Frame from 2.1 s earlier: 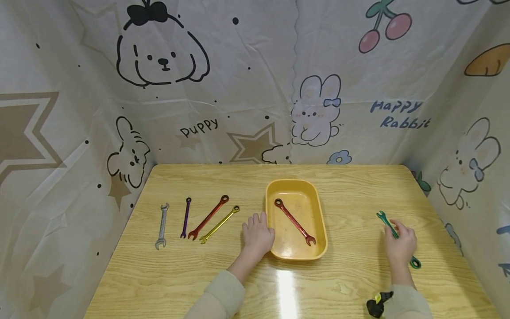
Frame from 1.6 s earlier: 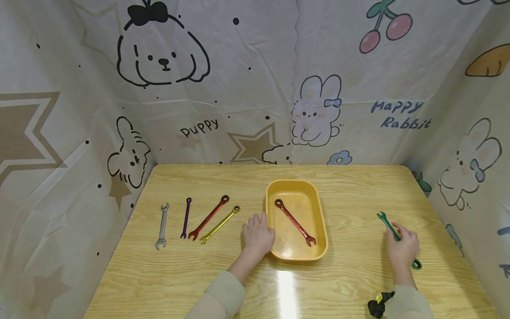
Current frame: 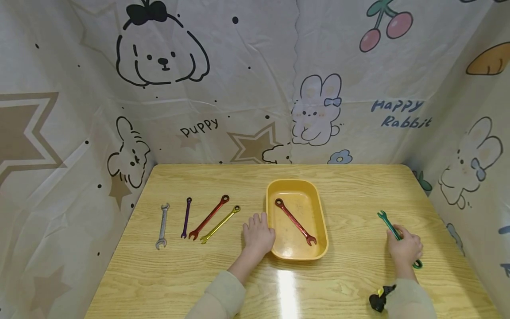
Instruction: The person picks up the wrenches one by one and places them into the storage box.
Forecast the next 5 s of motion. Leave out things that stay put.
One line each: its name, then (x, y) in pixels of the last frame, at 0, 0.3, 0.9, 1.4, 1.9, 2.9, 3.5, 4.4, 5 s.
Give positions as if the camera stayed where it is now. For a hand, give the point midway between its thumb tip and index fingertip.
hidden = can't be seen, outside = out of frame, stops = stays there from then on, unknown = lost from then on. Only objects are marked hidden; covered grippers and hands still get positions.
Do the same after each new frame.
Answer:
green combination wrench: (400, 239) (399, 238) (399, 239) (398, 239) (399, 239) (400, 241) (394, 239) (384, 231) (379, 227)
right hand: (389, 226) (389, 226) (389, 225) (390, 225) (391, 226) (391, 226) (386, 224) (375, 217) (369, 213)

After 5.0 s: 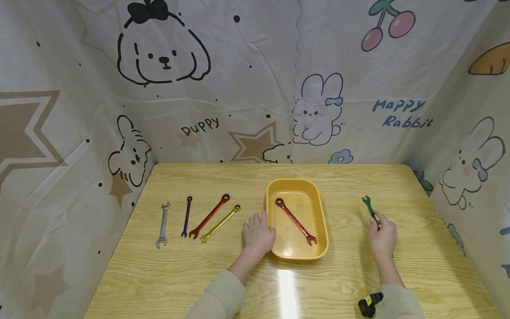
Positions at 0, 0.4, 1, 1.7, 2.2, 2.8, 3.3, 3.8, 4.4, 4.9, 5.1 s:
green combination wrench: (380, 227) (374, 222) (368, 218) (357, 213) (346, 210) (334, 207) (321, 207) (312, 207) (304, 209) (299, 212) (297, 213)
right hand: (369, 213) (364, 208) (357, 205) (347, 201) (337, 198) (324, 196) (312, 196) (304, 197) (296, 198) (292, 201) (290, 201)

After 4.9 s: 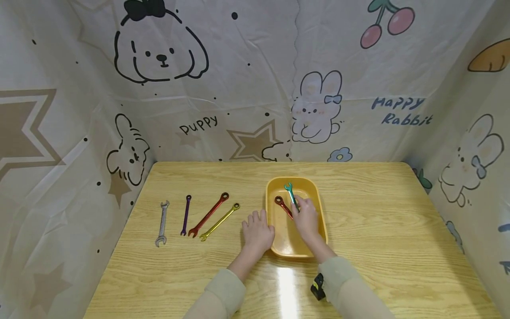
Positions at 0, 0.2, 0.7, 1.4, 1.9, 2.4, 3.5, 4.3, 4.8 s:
green combination wrench: (298, 210) (296, 211) (294, 213) (291, 216) stops
right hand: (291, 199) (289, 199) (288, 202) (286, 205) (286, 209) (285, 210) (286, 207) (298, 201) (310, 200)

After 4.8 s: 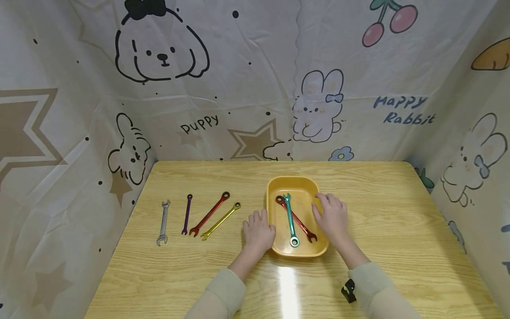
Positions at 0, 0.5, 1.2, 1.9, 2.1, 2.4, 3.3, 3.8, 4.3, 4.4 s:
left hand: (267, 218) (267, 218) (267, 218) (267, 218) (267, 218) (268, 215) (250, 208) (238, 208) (233, 208) (232, 209)
right hand: (311, 200) (317, 202) (318, 207) stops

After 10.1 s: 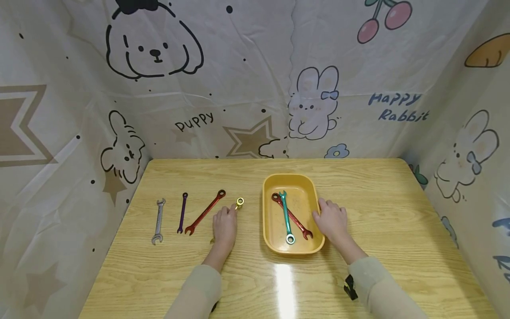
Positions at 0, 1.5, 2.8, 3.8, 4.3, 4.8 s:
yellow combination wrench: (226, 221) (245, 211) (259, 206) (273, 206) (279, 207) (282, 210)
left hand: (237, 208) (255, 197) (270, 191) (282, 191) (287, 193) (291, 198)

